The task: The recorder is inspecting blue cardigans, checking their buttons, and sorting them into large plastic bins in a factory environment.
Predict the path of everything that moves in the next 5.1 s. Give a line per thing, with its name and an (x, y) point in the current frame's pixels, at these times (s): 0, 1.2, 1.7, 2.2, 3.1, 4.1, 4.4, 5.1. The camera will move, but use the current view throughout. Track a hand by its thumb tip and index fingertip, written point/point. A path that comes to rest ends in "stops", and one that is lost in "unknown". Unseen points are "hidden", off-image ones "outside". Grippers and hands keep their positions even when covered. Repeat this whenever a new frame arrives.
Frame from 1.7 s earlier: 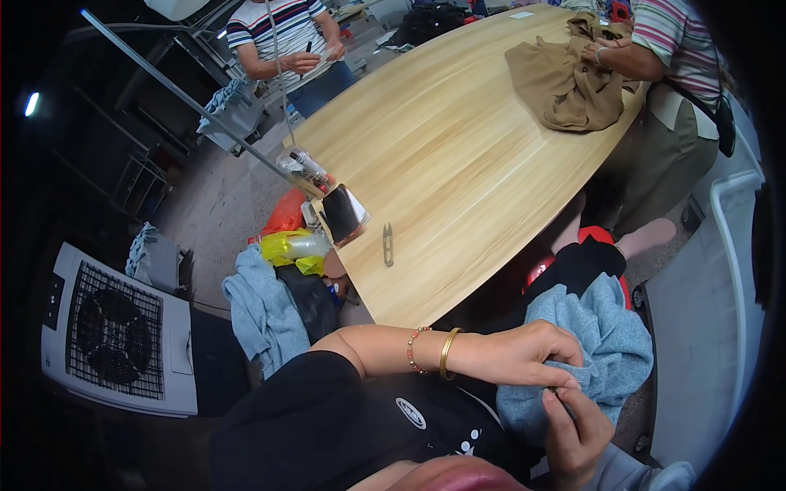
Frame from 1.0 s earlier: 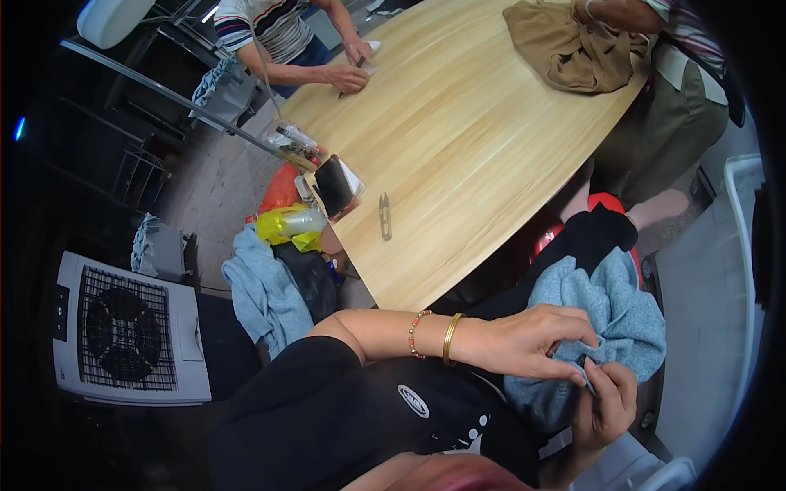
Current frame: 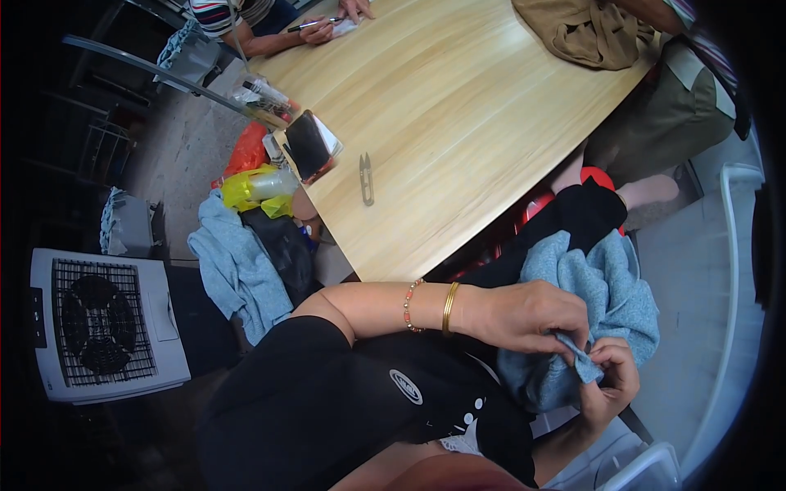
light blue buttoned cardigan: (587, 313) (598, 330) (647, 279) hidden hidden hidden hidden hidden
light blue buttoned cardigan: hidden outside outside outside outside outside hidden (644, 448)
left hand: (564, 360)/(574, 345) (595, 273)/(616, 249) (622, 102)/(639, 47) (639, 320)/(685, 270) (612, 330)/(650, 297) (610, 330)/(649, 295) (611, 350)/(658, 316) (599, 335)/(641, 309)
right hand: (578, 365)/(594, 355) (556, 372)/(595, 302) (701, 245)/(711, 204) unknown

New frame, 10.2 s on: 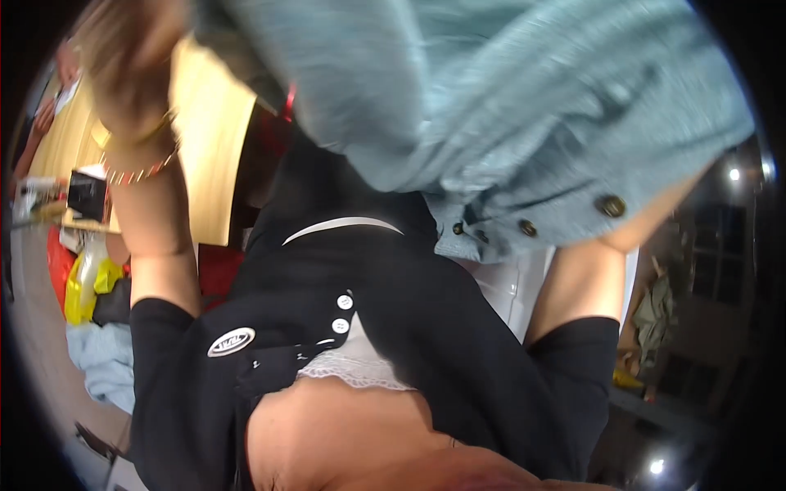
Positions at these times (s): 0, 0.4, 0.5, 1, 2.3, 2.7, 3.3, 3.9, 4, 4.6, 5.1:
light blue buttoned cardigan: hidden (442, 123) (429, 129) (451, 144) (475, 94) (458, 83) (450, 81) (435, 98) (430, 97) (432, 104) (425, 112)

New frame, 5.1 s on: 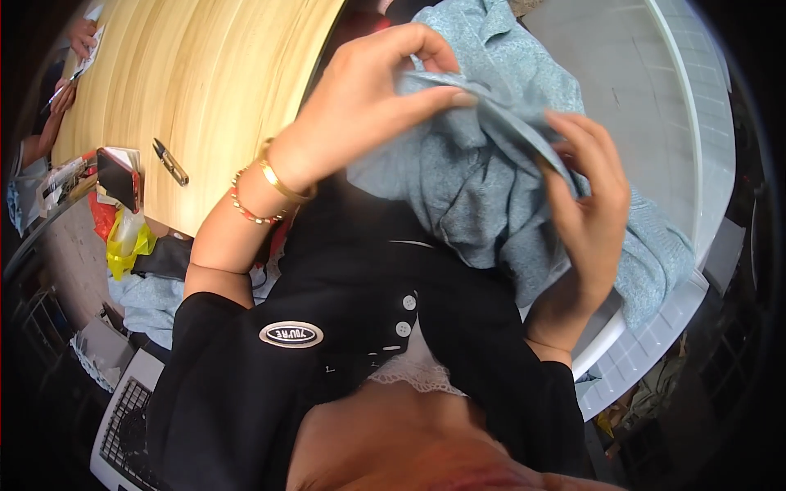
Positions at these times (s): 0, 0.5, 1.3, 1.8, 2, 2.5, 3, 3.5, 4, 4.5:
light blue buttoned cardigan: (497, 153) (492, 150) (495, 181) (512, 157) (501, 161) (497, 166) (492, 165) (494, 170) (505, 169) (521, 173)
left hand: (452, 95)/(447, 72) (385, 111)/(380, 114) (545, 171)/(532, 141) (481, 197)/(500, 114) (472, 178)/(483, 107) (482, 158)/(480, 104) (469, 174)/(476, 132) (464, 176)/(473, 150) (453, 163)/(489, 159) (456, 153)/(496, 158)
right hand: (556, 164)/(552, 121) (594, 206)/(599, 186) (518, 254)/(514, 231) (516, 189)/(521, 166) (515, 175)/(520, 148) (514, 158)/(503, 136) (519, 183)/(512, 129) (513, 183)/(516, 157) (527, 188)/(527, 162) (587, 220)/(589, 196)

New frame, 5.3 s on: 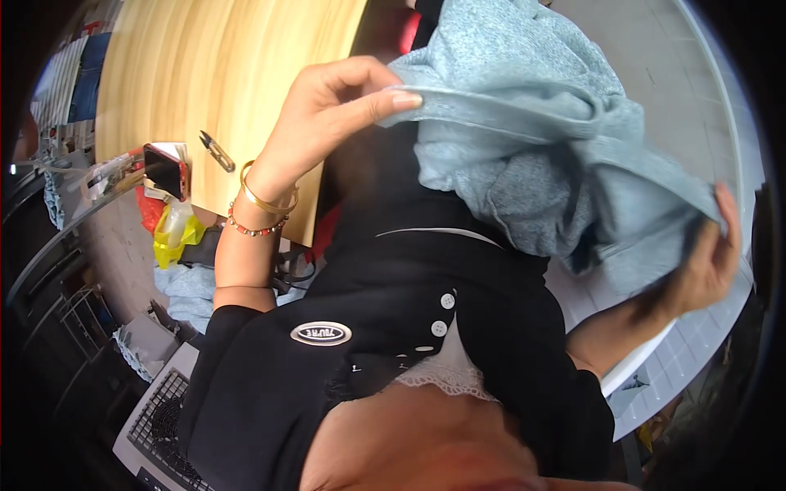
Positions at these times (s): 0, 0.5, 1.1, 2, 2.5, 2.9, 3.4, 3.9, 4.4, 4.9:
light blue buttoned cardigan: (540, 141) (580, 167) (564, 155) (549, 111) (550, 146) (541, 152) (535, 150) (541, 154) (552, 158) (546, 160)
left hand: (401, 102)/(401, 103) (535, 106)/(549, 100) (546, 176)/(565, 121) (516, 162)/(538, 135) (505, 151)/(505, 122) (496, 168)/(512, 138) (494, 164)/(517, 147) (486, 155)/(519, 148) (491, 129)/(524, 125) (399, 117)/(423, 105)
right hand: (713, 213)/(723, 193) (570, 275)/(561, 254) (580, 186)/(578, 167) (551, 163)/(553, 130) (554, 168)/(560, 147) (553, 176)/(554, 148) (554, 176)/(555, 147) (564, 172)/(563, 156) (551, 168)/(559, 152) (601, 204)/(601, 186)

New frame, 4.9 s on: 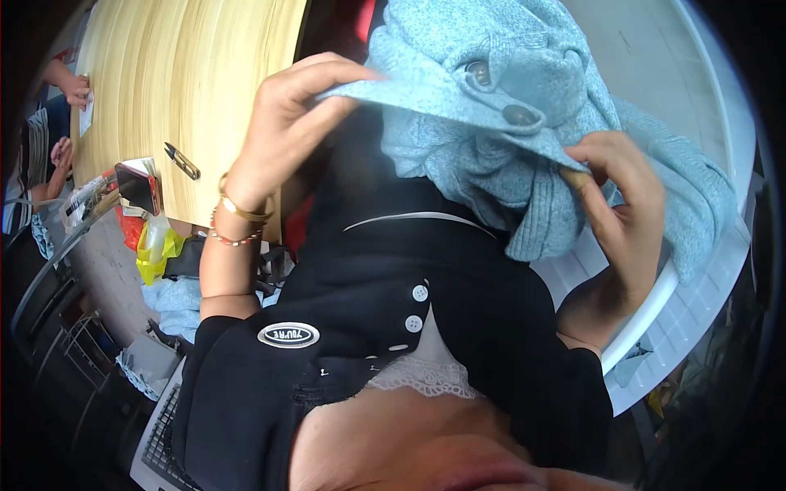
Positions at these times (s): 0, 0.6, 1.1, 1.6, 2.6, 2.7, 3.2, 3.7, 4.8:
light blue buttoned cardigan: (516, 123) (514, 137) (522, 141) (502, 162) (474, 128) (476, 129) (479, 139) (478, 135) (554, 156)
left hand: (352, 97)/(376, 81) (327, 69)/(376, 52) (361, 67)/(393, 58) (469, 148)/(489, 125) (434, 153)/(440, 112) (432, 153)/(439, 120) (424, 160)/(441, 132) (414, 149)/(441, 135) unknown
right hand: (584, 167)/(581, 147) (628, 226)/(633, 198) (658, 242)/(665, 221) (523, 211)/(508, 203) (506, 155)/(488, 107) (504, 159)/(498, 122) (496, 161)/(504, 129) (502, 153)/(503, 140) (583, 416)/(573, 398)

